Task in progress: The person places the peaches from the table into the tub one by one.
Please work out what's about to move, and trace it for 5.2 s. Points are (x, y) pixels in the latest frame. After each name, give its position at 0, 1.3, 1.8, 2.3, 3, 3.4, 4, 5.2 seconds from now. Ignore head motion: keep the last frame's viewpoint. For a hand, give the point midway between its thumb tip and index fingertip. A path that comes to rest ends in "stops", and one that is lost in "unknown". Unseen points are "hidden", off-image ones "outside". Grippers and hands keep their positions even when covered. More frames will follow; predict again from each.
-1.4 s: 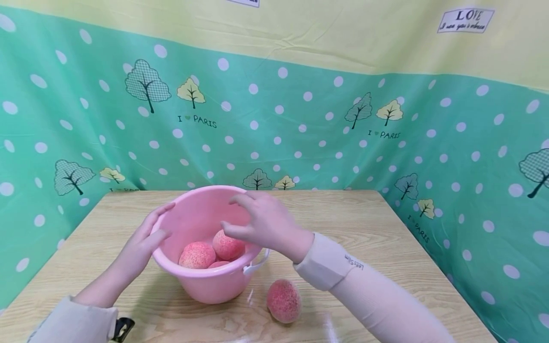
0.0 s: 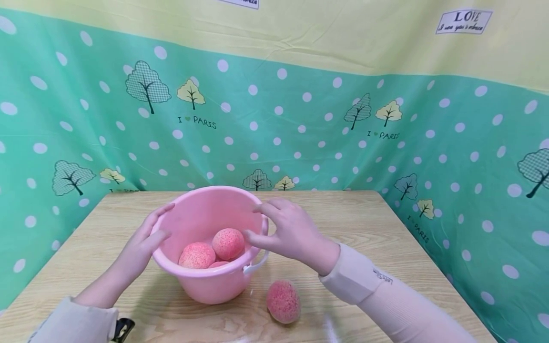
right hand: (245, 224) (262, 241) (264, 247) (264, 255) (264, 267) (266, 272) (268, 283) (263, 301)

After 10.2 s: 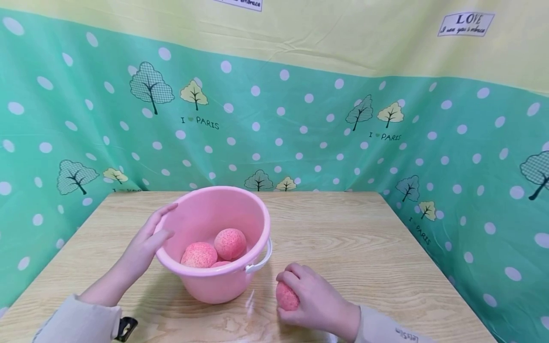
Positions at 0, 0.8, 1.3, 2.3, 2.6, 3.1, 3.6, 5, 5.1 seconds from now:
pink peach: (289, 296) (292, 292) (293, 291) (297, 288) (298, 286) (298, 282) (298, 277) (293, 263) (292, 262)
right hand: (275, 299) (277, 296) (278, 295) (282, 294) (283, 291) (282, 285) (282, 281) (276, 265) (275, 263)

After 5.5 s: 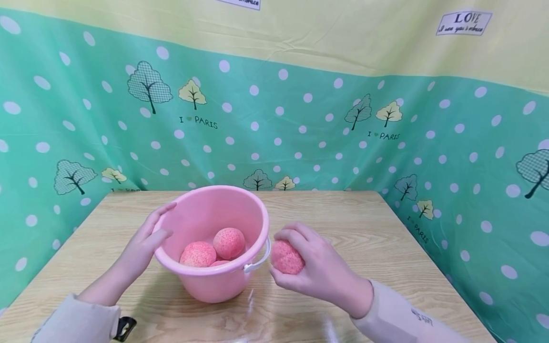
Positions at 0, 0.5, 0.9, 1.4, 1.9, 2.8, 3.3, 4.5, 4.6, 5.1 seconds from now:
pink peach: (288, 256) (284, 251) (281, 247) (277, 243) (274, 237) (267, 233) (262, 231) (247, 224) (246, 222) (242, 219)
right hand: (271, 257) (267, 253) (263, 249) (259, 244) (256, 238) (249, 235) (245, 233) (231, 224) (231, 223) (226, 220)

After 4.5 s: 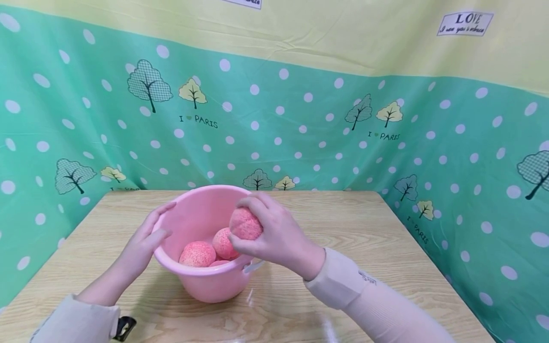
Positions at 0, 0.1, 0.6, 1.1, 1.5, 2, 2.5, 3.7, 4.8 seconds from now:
pink peach: (247, 224) (246, 222) (242, 219) (236, 217) (233, 216) (228, 215) (223, 214) (214, 213) (215, 248)
right hand: (231, 224) (231, 223) (226, 220) (220, 218) (219, 217) (213, 217) (207, 216) (199, 216) (200, 216)

